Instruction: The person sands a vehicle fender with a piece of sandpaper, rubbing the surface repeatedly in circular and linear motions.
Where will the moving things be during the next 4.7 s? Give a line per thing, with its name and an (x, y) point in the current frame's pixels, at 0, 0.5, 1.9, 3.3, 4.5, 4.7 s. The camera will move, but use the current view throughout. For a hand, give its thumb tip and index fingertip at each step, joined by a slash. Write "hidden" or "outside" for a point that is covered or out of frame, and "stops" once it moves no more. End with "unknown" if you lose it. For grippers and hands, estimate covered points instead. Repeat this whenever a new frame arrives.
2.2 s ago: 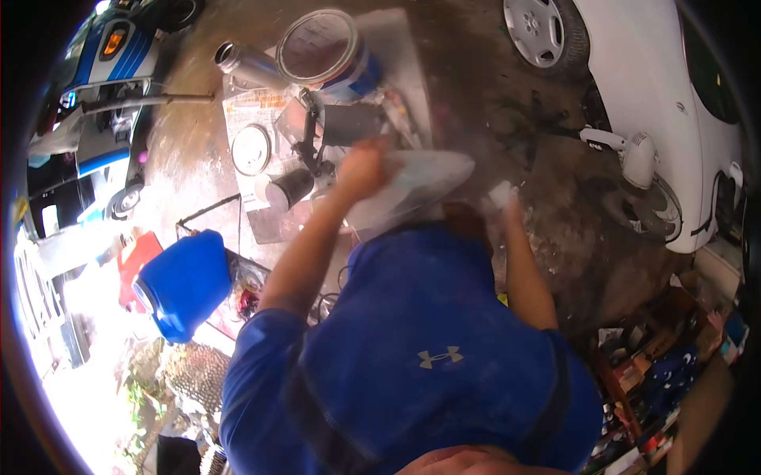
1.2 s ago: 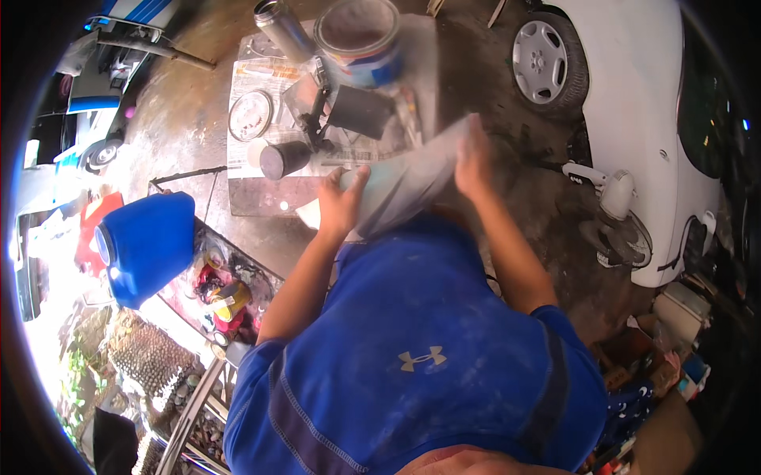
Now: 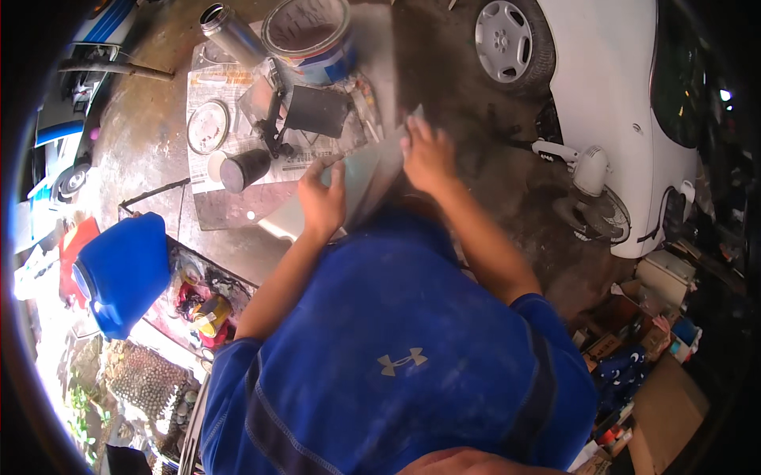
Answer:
gray fender panel: (363, 182) (365, 182) (362, 183) (374, 172) (381, 175) (385, 176)
piece of sandpaper: (415, 125) (404, 134) hidden hidden (427, 131) (428, 135)
left hand: (340, 164)/(339, 161) (344, 161)/(344, 158) (343, 160)/(346, 162) (368, 160)/(358, 158) (389, 180)/(405, 145) (387, 187)/(397, 147)
right hand: (397, 155)/(404, 130) (391, 159)/(399, 131) (374, 190)/(388, 160) (392, 170)/(417, 146) (437, 129)/(423, 131) (432, 136)/(422, 133)

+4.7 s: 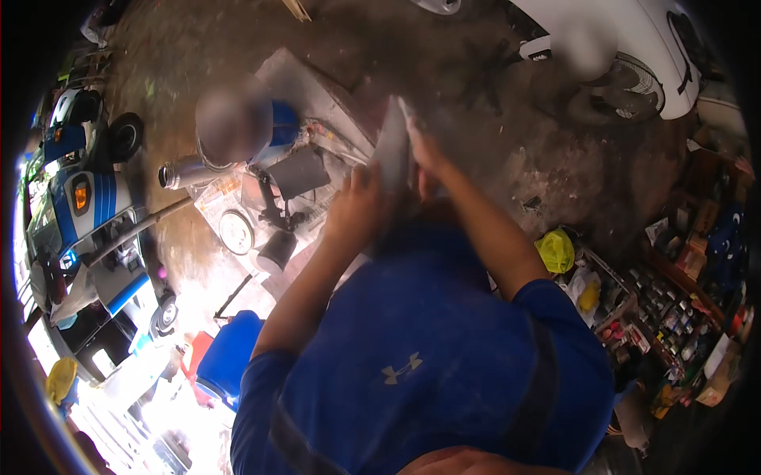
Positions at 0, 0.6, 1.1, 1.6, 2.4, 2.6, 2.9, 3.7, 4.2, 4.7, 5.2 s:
gray fender panel: (390, 184) (392, 188) (373, 200) (378, 195) (374, 200) (379, 195) (369, 197) (370, 193) (364, 193) (374, 187) (363, 193)
piece of sandpaper: (408, 119) (409, 121) (377, 165) (381, 170) (387, 178) hidden hidden hidden hidden (390, 101) (385, 133)
left hand: (391, 197)/(376, 159) (388, 192)/(377, 153) (384, 216)/(360, 176) (383, 212)/(362, 178) (379, 212)/(358, 178) (384, 211)/(363, 178) (379, 211)/(359, 180) (374, 212)/(356, 181) (371, 212)/(350, 189) (372, 210)/(354, 188) (374, 212)/(348, 199)
right hand: (408, 119)/(404, 119) (413, 129)/(407, 116) (395, 188)/(378, 160) (406, 179)/(386, 148) (408, 194)/(389, 166) (406, 179)/(398, 146) (386, 203)/(373, 172) (392, 165)/(392, 133) (383, 184)/(378, 152) (388, 124)/(386, 99) (368, 163)/(375, 128)

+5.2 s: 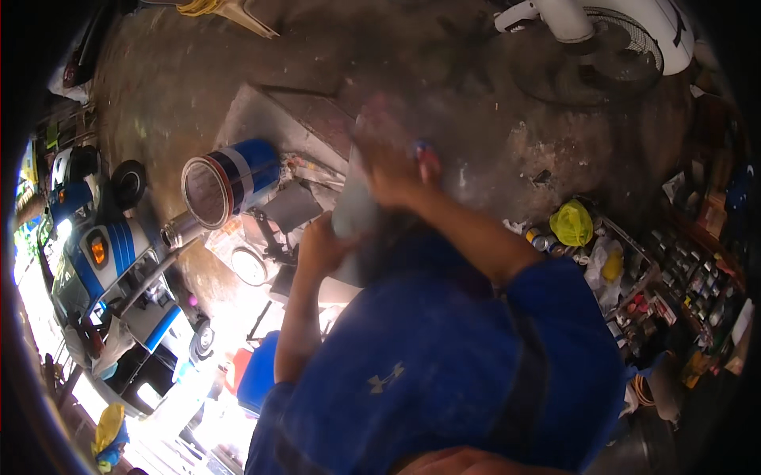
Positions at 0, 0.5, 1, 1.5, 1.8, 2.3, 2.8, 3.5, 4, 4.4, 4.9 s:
gray fender panel: (357, 216) (357, 217) (365, 218) (370, 210) (365, 213) (374, 209) (362, 215) (364, 215) (355, 230) (368, 213) (375, 208)
piece of sandpaper: (369, 148) (369, 191) (366, 136) (359, 113) (370, 147) (366, 113) hidden hidden hidden hidden (377, 101)
left hand: (370, 235)/(345, 223) (373, 234)/(348, 221) (378, 241)/(353, 226) (380, 238)/(355, 224) (378, 240)/(354, 224) (383, 236)/(360, 220) (373, 241)/(349, 227) (377, 241)/(350, 228) (374, 240)/(347, 230) (377, 240)/(351, 226) (380, 237)/(347, 210)
right hand: (359, 180)/(360, 142) (373, 229)/(367, 195) (358, 170)/(358, 138) (356, 140)/(352, 109) (366, 183)/(359, 146) (364, 132)/(364, 110) (372, 183)/(359, 151) (359, 170)/(350, 144) (357, 196)/(338, 180) (367, 175)/(348, 147) (366, 117)/(371, 103)

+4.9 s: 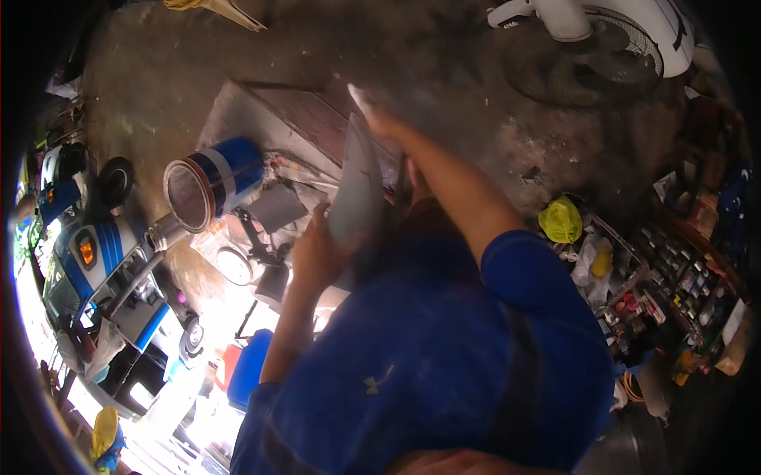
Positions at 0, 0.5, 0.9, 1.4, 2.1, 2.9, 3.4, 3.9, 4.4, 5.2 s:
gray fender panel: (356, 208) (361, 205) (364, 203) (361, 206) (348, 210) (348, 212) (340, 208) (344, 209) stops
piece of sandpaper: (358, 97) (342, 106) (345, 103) (336, 105) (340, 124) (345, 152) (342, 142) (339, 134) (335, 126) (327, 126)
left hand: (361, 238)/(327, 211) (379, 210)/(362, 158) (369, 212)/(362, 163) (364, 218)/(359, 175) (362, 232)/(321, 171) (361, 233)/(328, 173) (356, 234)/(317, 175) (361, 235)/(322, 175) (360, 234)/(323, 172) (359, 241)/(320, 175)
right hand: (346, 113)/(351, 99) (365, 101)/(345, 115) (369, 101)/(349, 115) (361, 102)/(344, 116) (361, 203)/(351, 171) (344, 171)/(339, 141) (350, 206)/(341, 173) (352, 201)/(342, 169) (344, 158)/(332, 124) (332, 144)/(329, 127)

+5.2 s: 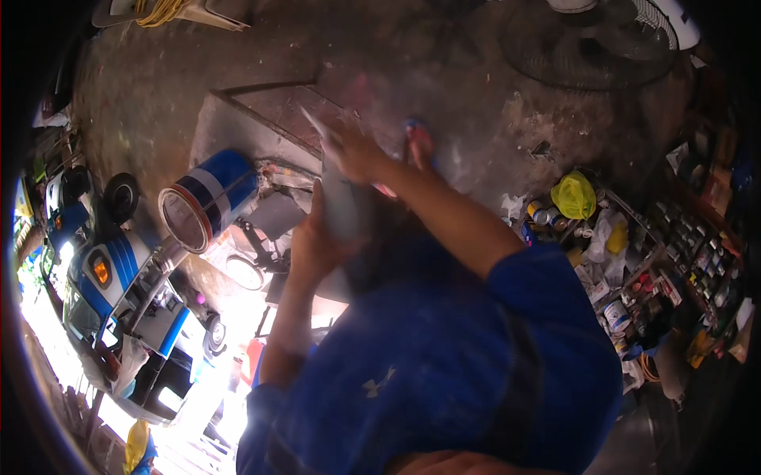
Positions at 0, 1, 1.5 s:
piece of sandpaper: (317, 126) (336, 142) (319, 115)
left hand: (362, 244)/(314, 181) (367, 254)/(321, 181) (350, 230)/(324, 178)
right hand: (325, 145)/(320, 126) (347, 189)/(342, 148) (325, 140)/(322, 115)

